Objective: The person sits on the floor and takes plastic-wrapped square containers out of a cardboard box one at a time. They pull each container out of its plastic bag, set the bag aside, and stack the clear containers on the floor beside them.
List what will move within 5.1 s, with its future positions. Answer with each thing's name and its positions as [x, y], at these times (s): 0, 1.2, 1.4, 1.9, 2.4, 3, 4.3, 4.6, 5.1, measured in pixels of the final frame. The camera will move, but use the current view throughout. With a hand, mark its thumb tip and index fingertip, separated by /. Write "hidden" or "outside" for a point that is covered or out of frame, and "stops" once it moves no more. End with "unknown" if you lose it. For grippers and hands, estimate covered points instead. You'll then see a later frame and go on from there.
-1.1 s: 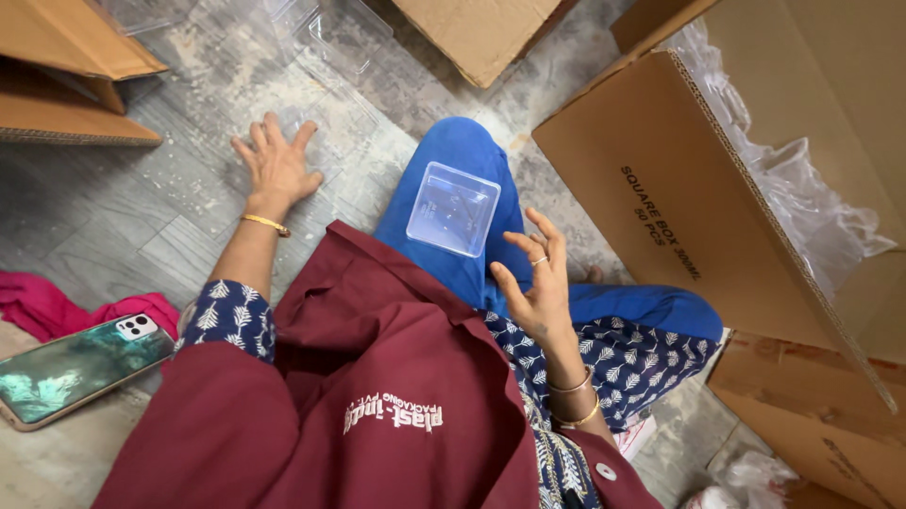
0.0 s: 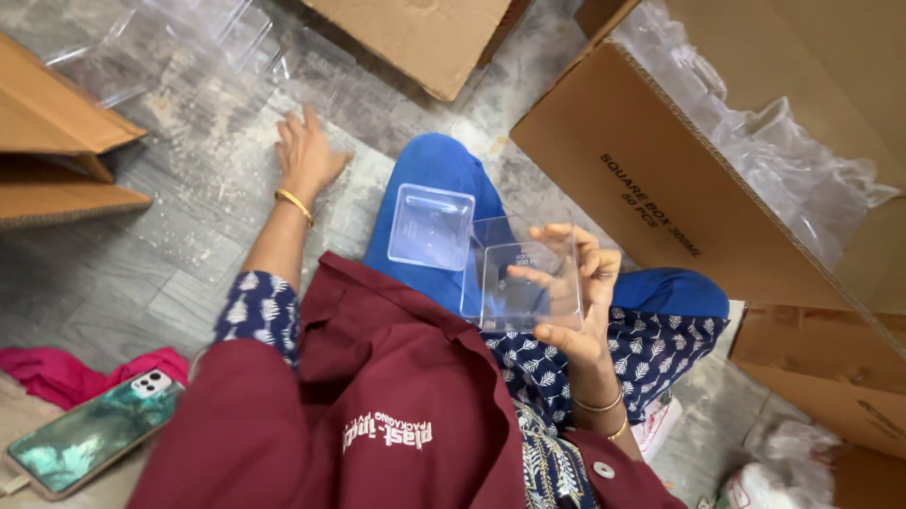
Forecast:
clear square plastic container: [521, 276] [511, 288] [496, 291] [500, 293] [498, 290] [480, 274] [443, 239] stops
clear square plastic lid: hidden [335, 141] [445, 270] [467, 291] [467, 284] [451, 264] [443, 235] stops
left hand: [352, 151]/[307, 98] [345, 176]/[323, 129] [414, 314]/[445, 219] [453, 346]/[492, 253] [464, 344]/[493, 254] [455, 324]/[469, 238] [444, 291]/[473, 225] stops
right hand: [538, 325]/[583, 265] [529, 333]/[559, 246] [500, 341]/[521, 250] [497, 352]/[520, 258] [489, 343]/[514, 254] [468, 332]/[513, 239] [428, 287]/[489, 185] stops

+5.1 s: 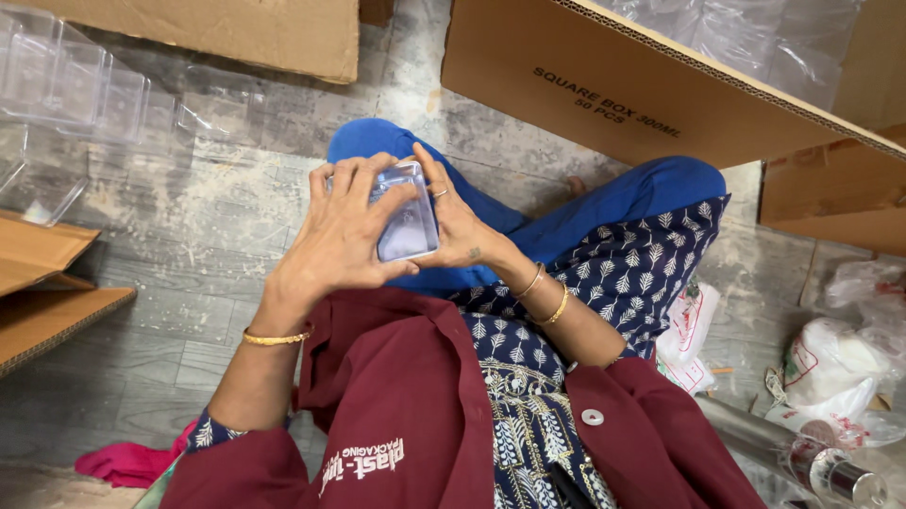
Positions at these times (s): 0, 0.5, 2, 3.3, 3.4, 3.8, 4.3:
clear square plastic container: [399, 213] [399, 214] [401, 220] [415, 235] [432, 221] [416, 207] [424, 205]
clear square plastic lid: [392, 212] [392, 213] [388, 225] [403, 239] [411, 232] [396, 228] [412, 236]
left hand: [411, 272]/[414, 192] [409, 274]/[412, 192] [407, 279]/[392, 183] [441, 279]/[415, 182] [447, 290]/[416, 187] [438, 232]/[381, 175] [431, 242]/[378, 177]
right hand: [405, 267]/[419, 145] [403, 271]/[416, 147] [406, 273]/[412, 152] [450, 231]/[431, 145] [480, 188]/[433, 146] [456, 210]/[453, 140] [470, 208]/[439, 146]

